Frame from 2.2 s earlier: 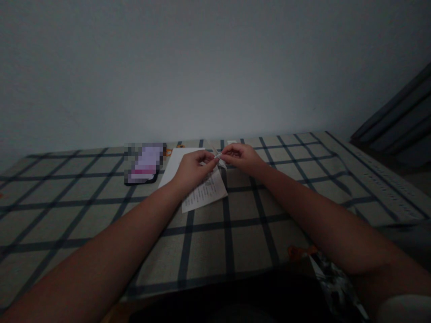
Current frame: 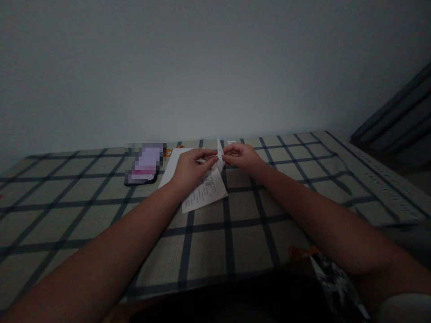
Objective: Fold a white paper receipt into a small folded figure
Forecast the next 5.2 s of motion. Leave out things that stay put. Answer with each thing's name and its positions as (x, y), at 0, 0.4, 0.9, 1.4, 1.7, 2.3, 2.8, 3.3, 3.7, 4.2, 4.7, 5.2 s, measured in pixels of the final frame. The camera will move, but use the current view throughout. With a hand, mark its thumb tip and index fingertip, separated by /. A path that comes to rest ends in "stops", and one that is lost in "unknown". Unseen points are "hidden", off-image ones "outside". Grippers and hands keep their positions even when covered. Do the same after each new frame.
left hand: (218, 159)/(216, 155) (219, 160)/(219, 158) (217, 159)/(217, 156) (219, 160)/(216, 155) (219, 160)/(215, 154) (219, 160)/(213, 152) (216, 156)/(210, 146) (219, 161)/(219, 152) (219, 157)/(216, 155) (217, 157)/(219, 155) (217, 156)/(219, 151) (220, 160)/(222, 150)
right hand: (220, 159)/(222, 156) (220, 160)/(223, 156) (221, 160)/(221, 157) (222, 160)/(221, 154) (220, 161)/(219, 150) (222, 162)/(220, 161) (224, 154)/(221, 145) (223, 157)/(221, 141) (226, 150)/(226, 138) (224, 154)/(222, 143) (225, 154)/(221, 146) (225, 154)/(227, 151)

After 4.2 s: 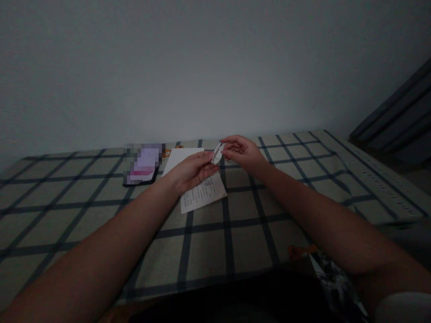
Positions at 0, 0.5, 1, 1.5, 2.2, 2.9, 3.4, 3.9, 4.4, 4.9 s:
left hand: (215, 156)/(218, 155) (216, 156)/(218, 150) (219, 160)/(220, 150) (219, 161)/(221, 160) (217, 155)/(214, 154) (219, 157)/(215, 153) (219, 157)/(216, 156) (219, 158)/(216, 156) (218, 157)/(216, 158) (214, 151)/(213, 145)
right hand: (223, 153)/(221, 142) (224, 154)/(220, 146) (224, 154)/(226, 151) (221, 159)/(223, 158) (224, 157)/(221, 157) (224, 155)/(223, 156) (224, 156)/(222, 156) (221, 157)/(221, 159) (223, 153)/(221, 152) (222, 154)/(223, 155)

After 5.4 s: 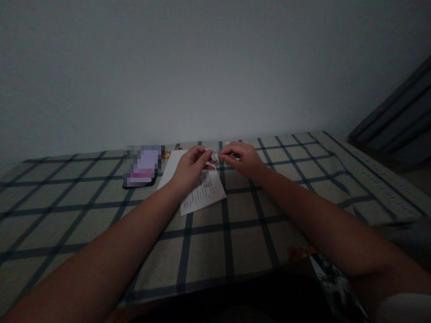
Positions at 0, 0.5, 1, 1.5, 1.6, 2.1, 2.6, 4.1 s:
left hand: (213, 151)/(211, 156) (209, 151)/(204, 154) (215, 157)/(209, 154) (218, 159)/(212, 161) (216, 158)/(211, 158) (213, 156)/(209, 150) (211, 155)/(208, 149) (216, 157)/(213, 153)
right hand: (220, 158)/(221, 159) (223, 150)/(223, 152) (220, 158)/(220, 158) (218, 159)/(221, 158) (219, 157)/(222, 158) (222, 148)/(227, 152) (223, 149)/(223, 152) (218, 157)/(219, 158)

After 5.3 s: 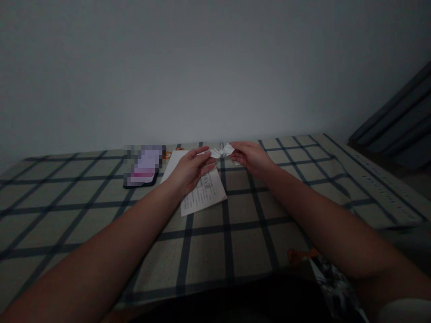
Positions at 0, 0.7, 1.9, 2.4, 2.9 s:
small folded white paper figure: (222, 152) (245, 131) (243, 150) (240, 147) (220, 155)
left hand: (211, 155)/(210, 149) (208, 153)/(212, 148) (214, 158)/(215, 154) (218, 159)/(217, 155) (213, 155)/(213, 157)
right hand: (232, 144)/(229, 146) (254, 135)/(251, 130) (250, 144)/(247, 137) (245, 141)/(241, 134) (226, 149)/(223, 142)

